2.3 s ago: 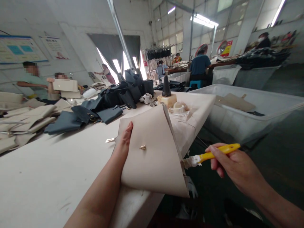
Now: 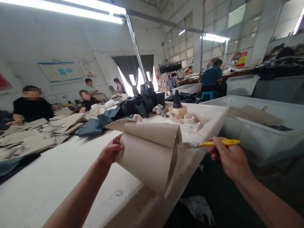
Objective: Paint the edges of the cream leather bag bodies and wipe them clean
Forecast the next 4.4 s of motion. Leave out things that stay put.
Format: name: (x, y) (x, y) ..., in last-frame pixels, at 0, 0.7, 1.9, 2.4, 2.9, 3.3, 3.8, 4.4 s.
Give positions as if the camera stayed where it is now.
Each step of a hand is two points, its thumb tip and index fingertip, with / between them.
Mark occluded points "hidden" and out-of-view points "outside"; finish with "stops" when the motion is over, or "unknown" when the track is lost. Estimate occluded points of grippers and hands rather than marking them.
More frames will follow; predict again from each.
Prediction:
yellow-handled brush: (211, 144) (193, 132) (196, 131) (193, 132) (202, 132) (196, 140) (192, 145) (189, 151)
left hand: (123, 148)/(128, 139) (123, 146)/(127, 131) (119, 149)/(120, 132) (122, 145)/(119, 132) (127, 139)/(125, 126) (127, 143)/(126, 130) (126, 147)/(127, 134) (125, 150)/(126, 138)
right hand: (213, 137)/(210, 141) (193, 128)/(191, 131) (196, 125)/(194, 129) (190, 128)/(192, 133) (200, 125)/(199, 134) (192, 136)/(194, 146) (190, 142)/(190, 146) (185, 143)/(192, 159)

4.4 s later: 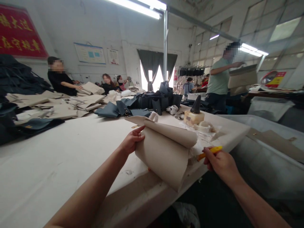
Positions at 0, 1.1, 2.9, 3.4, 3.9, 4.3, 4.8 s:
cream leather bag body: (164, 151) (163, 159) (162, 157) (158, 161) stops
yellow-handled brush: (205, 155) (206, 174) (221, 123) (232, 137) (212, 163) (212, 180) (211, 178)
left hand: (144, 137)/(146, 127) (142, 145)/(145, 137) (138, 131)/(139, 130) (137, 136)/(142, 134) (136, 137)/(141, 136) (135, 139)/(140, 137) (136, 140)/(139, 138)
right hand: (202, 146)/(205, 163) (203, 163)/(206, 183) (225, 118)/(221, 121) (235, 135)/(234, 136) (213, 155)/(212, 160) (213, 170)/(211, 175) (210, 168)/(209, 174)

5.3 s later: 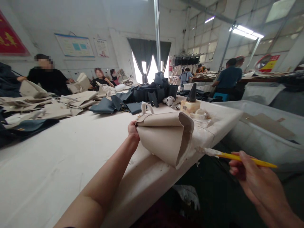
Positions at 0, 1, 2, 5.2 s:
cream leather bag body: (164, 136) (166, 140) (173, 138) (175, 118)
yellow-handled brush: (235, 158) (207, 161) (214, 164) hidden
left hand: (139, 121)/(140, 119) (139, 131)/(141, 129) (156, 147)/(163, 142) (155, 113)/(152, 105)
right hand: (235, 152)/(233, 155) (208, 154)/(204, 161) (216, 159)/(210, 163) unknown

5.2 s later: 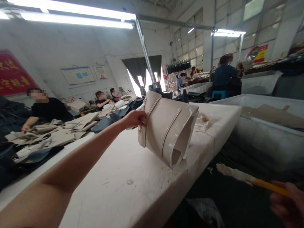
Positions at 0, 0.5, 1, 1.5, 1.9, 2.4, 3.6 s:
cream leather bag body: (167, 129) (166, 151) (167, 150) (167, 152) (165, 152) (165, 154) (166, 151)
yellow-handled brush: hidden (215, 155) (202, 140) (208, 158) (204, 167) (210, 164) (204, 197)
left hand: (147, 127)/(143, 120) (144, 147)/(140, 143) (144, 148)/(140, 143) (144, 149)/(139, 144) stops

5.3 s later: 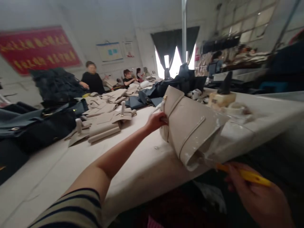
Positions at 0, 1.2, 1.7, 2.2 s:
cream leather bag body: (192, 129) (189, 128) (187, 127) (185, 128)
yellow-handled brush: (233, 171) (235, 170) (242, 167) (243, 152)
right hand: (235, 170)/(231, 172) (235, 167)/(230, 166) (241, 163)/(235, 166) (246, 146)/(240, 150)

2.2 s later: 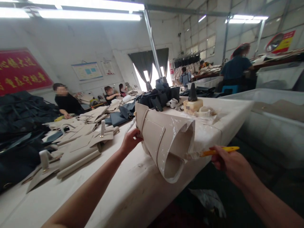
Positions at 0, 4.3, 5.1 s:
cream leather bag body: (164, 139) (140, 147) (136, 151)
yellow-handled brush: (211, 153) hidden (205, 112)
stained grey wiping rag: (179, 107) (165, 115) (155, 130)
left hand: (142, 138)/(139, 137) (127, 155)/(131, 151) (127, 157)/(130, 156)
right hand: (211, 147)/(210, 151) (166, 110)/(166, 110) (158, 133)/(153, 132)

